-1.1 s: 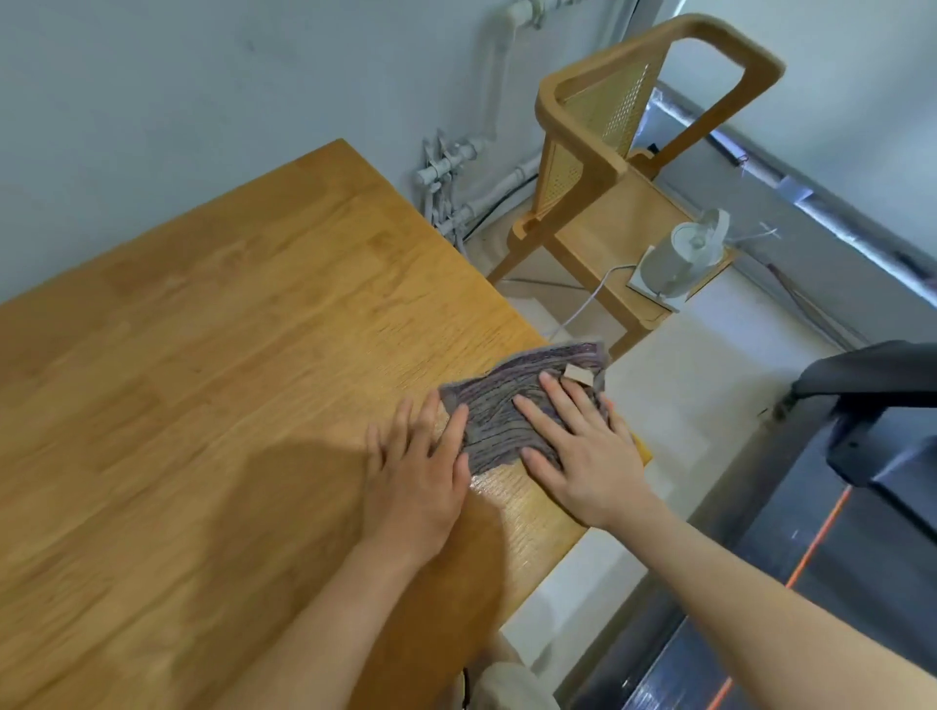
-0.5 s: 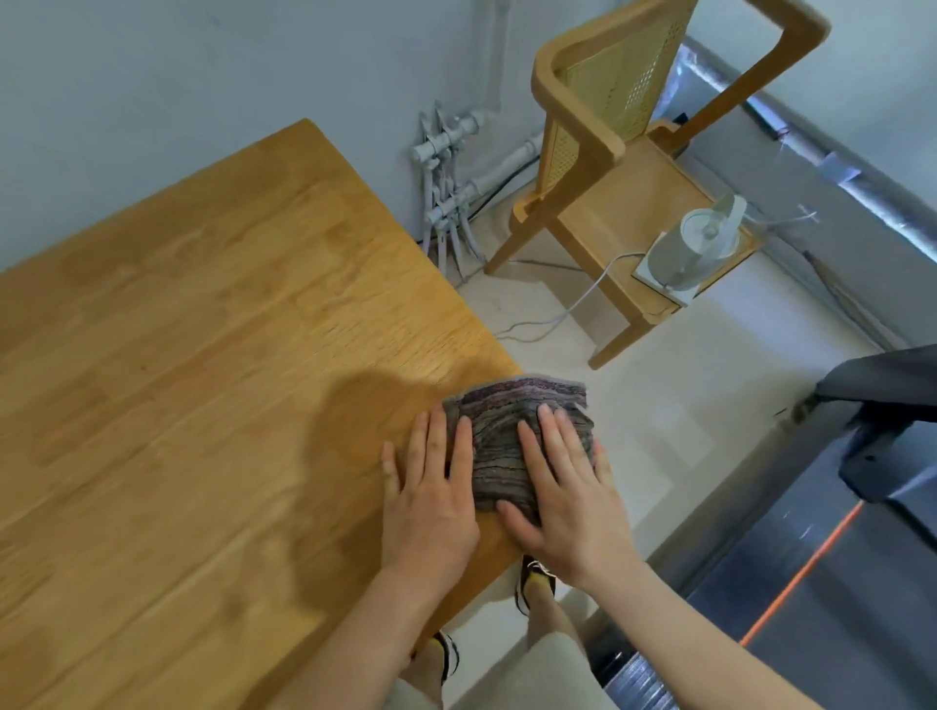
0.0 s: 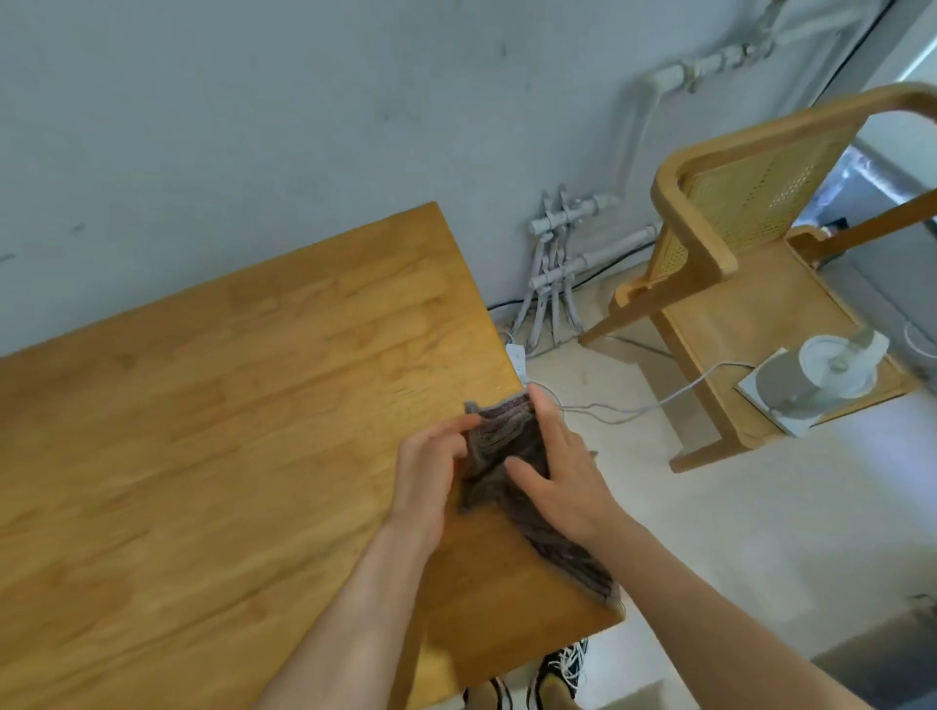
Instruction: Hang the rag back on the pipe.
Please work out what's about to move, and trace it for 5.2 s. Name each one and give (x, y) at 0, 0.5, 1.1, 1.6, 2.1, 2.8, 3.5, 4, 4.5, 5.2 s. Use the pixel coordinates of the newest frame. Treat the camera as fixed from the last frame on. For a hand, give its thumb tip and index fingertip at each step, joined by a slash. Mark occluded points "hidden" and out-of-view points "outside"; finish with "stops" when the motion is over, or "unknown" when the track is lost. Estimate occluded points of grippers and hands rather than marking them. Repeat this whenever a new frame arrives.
striped gray rag: (524, 483) (411, 401) (384, 443) (386, 499) (405, 479) (653, 320) (769, 44) (692, 54) (677, 79) (678, 73)
left hand: (472, 454)/(489, 419) (357, 316)/(362, 270) (325, 528)/(345, 535) (287, 512)/(299, 505) (350, 461)/(348, 422) (618, 366)/(576, 353) (687, 56)/(697, 43) (632, 64)/(627, 65) (632, 95)/(631, 95) (631, 92)/(630, 88)
right hand: (506, 457)/(527, 380) (496, 367)/(484, 358) (515, 482)/(488, 476) (465, 440)/(454, 427) (446, 419)/(441, 397) (730, 265)/(724, 260) outside (746, 8)/outside (731, 44)/(721, 49) (690, 41)/(689, 57)

